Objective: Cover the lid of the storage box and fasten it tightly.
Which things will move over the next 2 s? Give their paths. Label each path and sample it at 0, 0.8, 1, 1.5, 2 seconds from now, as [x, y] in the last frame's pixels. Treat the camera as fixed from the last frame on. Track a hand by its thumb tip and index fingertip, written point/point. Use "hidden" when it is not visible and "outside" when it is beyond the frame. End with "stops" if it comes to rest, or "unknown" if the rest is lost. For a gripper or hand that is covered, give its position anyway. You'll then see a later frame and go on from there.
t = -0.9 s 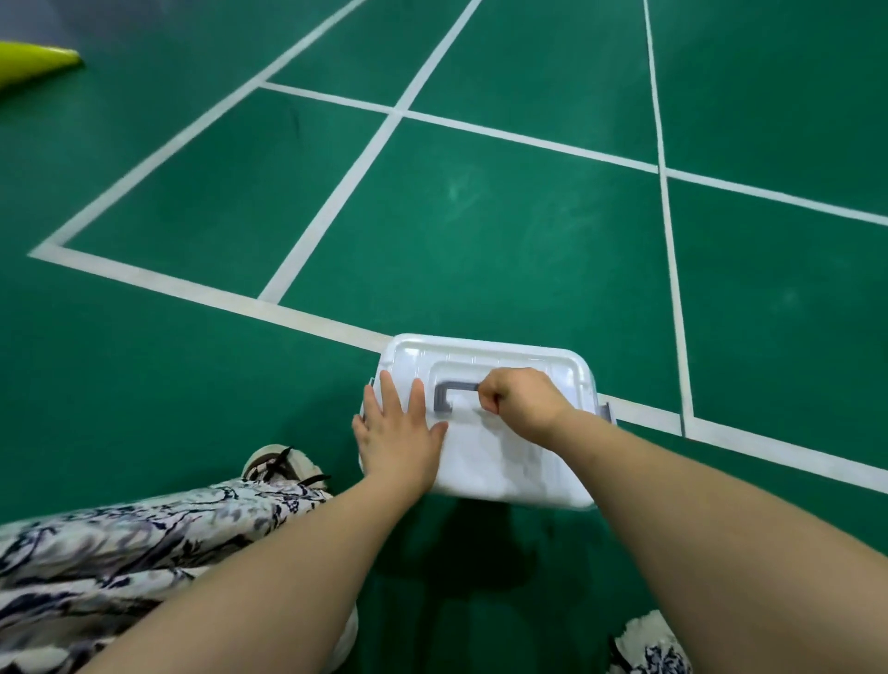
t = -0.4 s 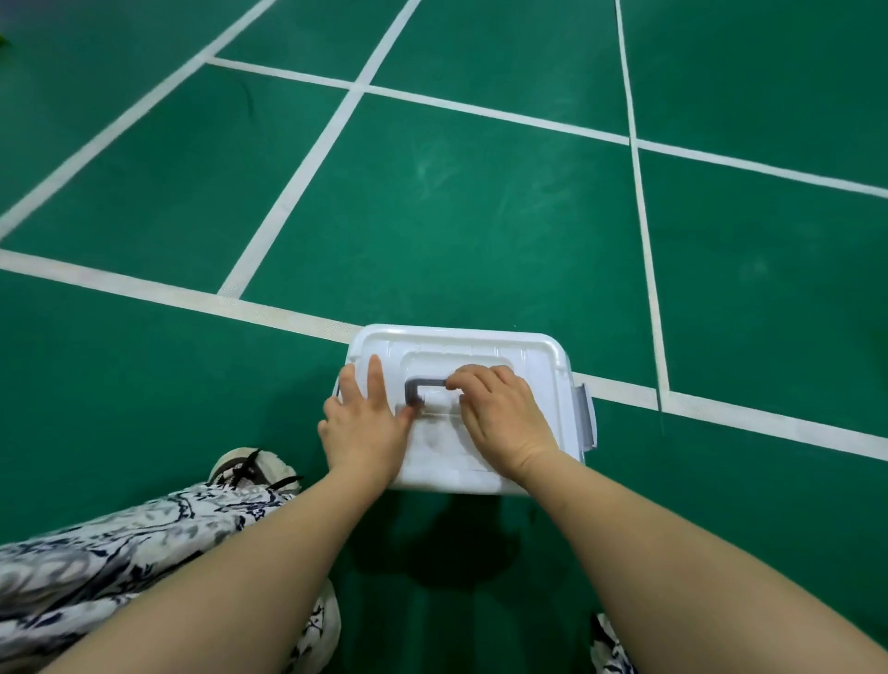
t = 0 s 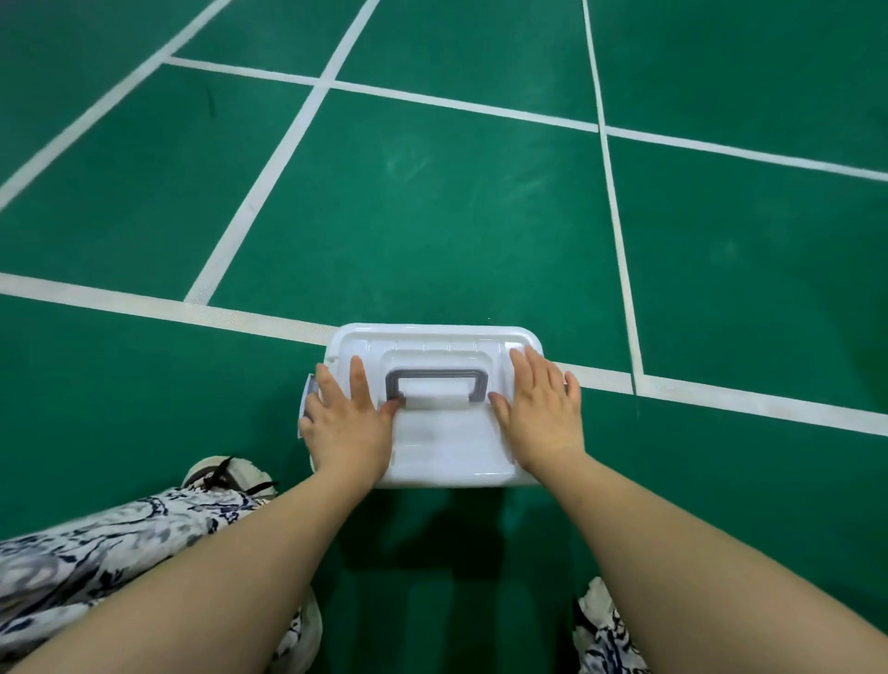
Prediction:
left hand: [393, 389]/[348, 352] [391, 369]/[292, 358] [386, 369]/[294, 360] [382, 369]/[318, 375] [384, 366]/[325, 362]
right hand: [496, 386]/[519, 347] [533, 382]/[559, 401] stops

